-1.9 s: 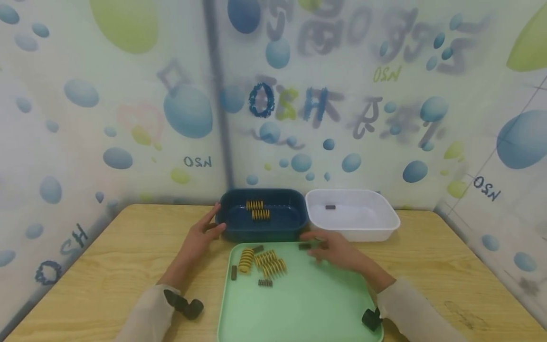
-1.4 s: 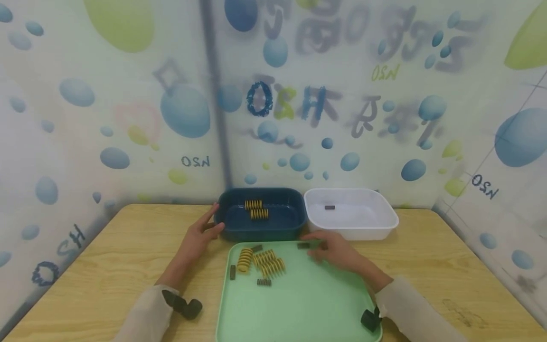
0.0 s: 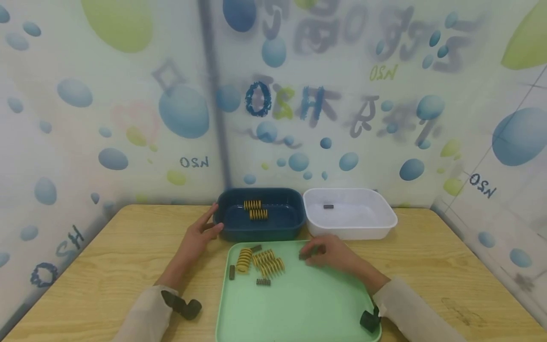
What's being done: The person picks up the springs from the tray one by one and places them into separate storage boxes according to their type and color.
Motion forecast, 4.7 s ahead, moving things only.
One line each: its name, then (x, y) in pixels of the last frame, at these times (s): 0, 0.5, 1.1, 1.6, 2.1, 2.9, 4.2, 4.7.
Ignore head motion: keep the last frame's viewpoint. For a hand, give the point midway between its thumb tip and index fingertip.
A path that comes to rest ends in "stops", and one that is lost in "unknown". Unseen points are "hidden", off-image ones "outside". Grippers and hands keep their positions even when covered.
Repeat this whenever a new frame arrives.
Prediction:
small dark brown spring: (305, 256) (305, 257) (305, 258) (305, 260) (305, 259) (305, 259) (333, 212) (334, 208)
right hand: (298, 259) (298, 260) (299, 260) (299, 261) (299, 261) (298, 259) (328, 216) (329, 212)

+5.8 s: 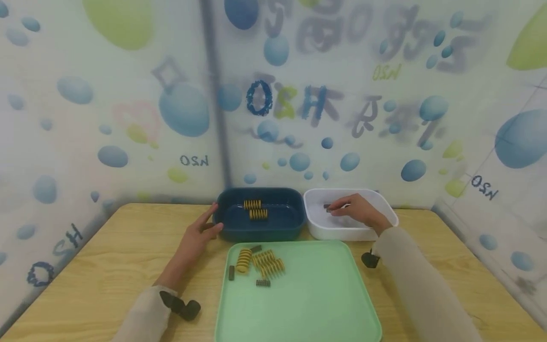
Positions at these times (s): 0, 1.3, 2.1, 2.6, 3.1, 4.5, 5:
right hand: (327, 212) (327, 215) (327, 213) (329, 207) (328, 202) (288, 229) (275, 244)

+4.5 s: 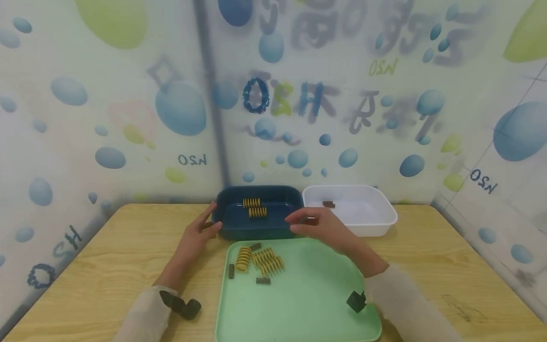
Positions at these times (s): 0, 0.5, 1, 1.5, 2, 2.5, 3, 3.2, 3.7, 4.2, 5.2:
right hand: (286, 226) (273, 241) (272, 247) (272, 254) (273, 260) (274, 262) (273, 263) (273, 264) (274, 266) stops

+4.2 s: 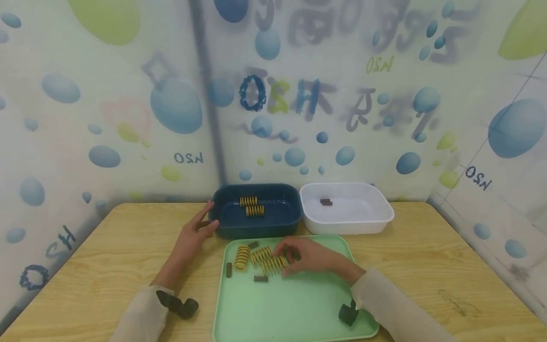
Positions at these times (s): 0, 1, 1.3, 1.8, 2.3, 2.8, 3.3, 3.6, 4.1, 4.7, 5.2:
large yellow spring: (274, 265) (275, 264) (274, 264) (275, 258) (276, 230) (276, 216) (269, 209) (262, 205) (256, 204) stops
right hand: (273, 266) (275, 265) (275, 265) (275, 259) (276, 234) (275, 219) (268, 211) (261, 207) (254, 205) stops

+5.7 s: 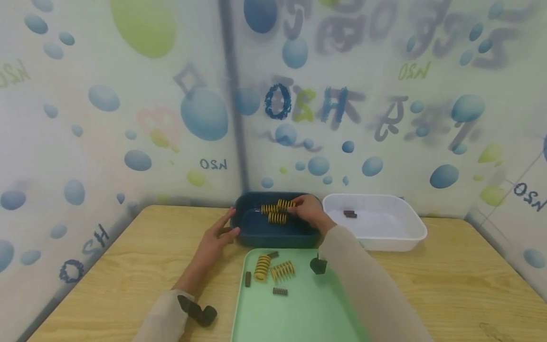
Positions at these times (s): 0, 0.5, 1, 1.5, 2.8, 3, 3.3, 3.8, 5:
right hand: (285, 206) (284, 214) (284, 214) (284, 220) (284, 268) (284, 264) (277, 283) (276, 294) (279, 294)

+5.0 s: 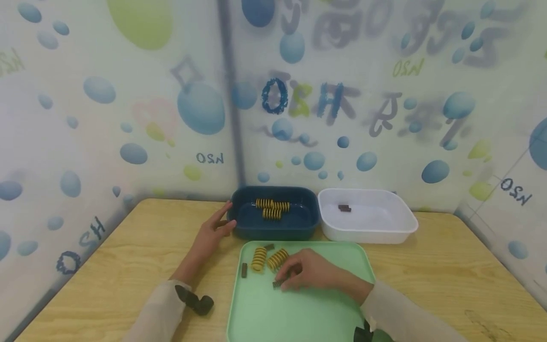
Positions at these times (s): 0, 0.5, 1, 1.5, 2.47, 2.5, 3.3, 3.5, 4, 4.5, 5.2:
small dark brown spring: (279, 283) (279, 277) (281, 268) (301, 244) (336, 213) (336, 212) (339, 207) (340, 206) (337, 210) (336, 214) (338, 217)
right hand: (274, 285) (275, 278) (278, 269) (298, 247) (333, 215) (334, 214) (335, 208) (335, 208) (334, 212) (333, 215) (335, 218)

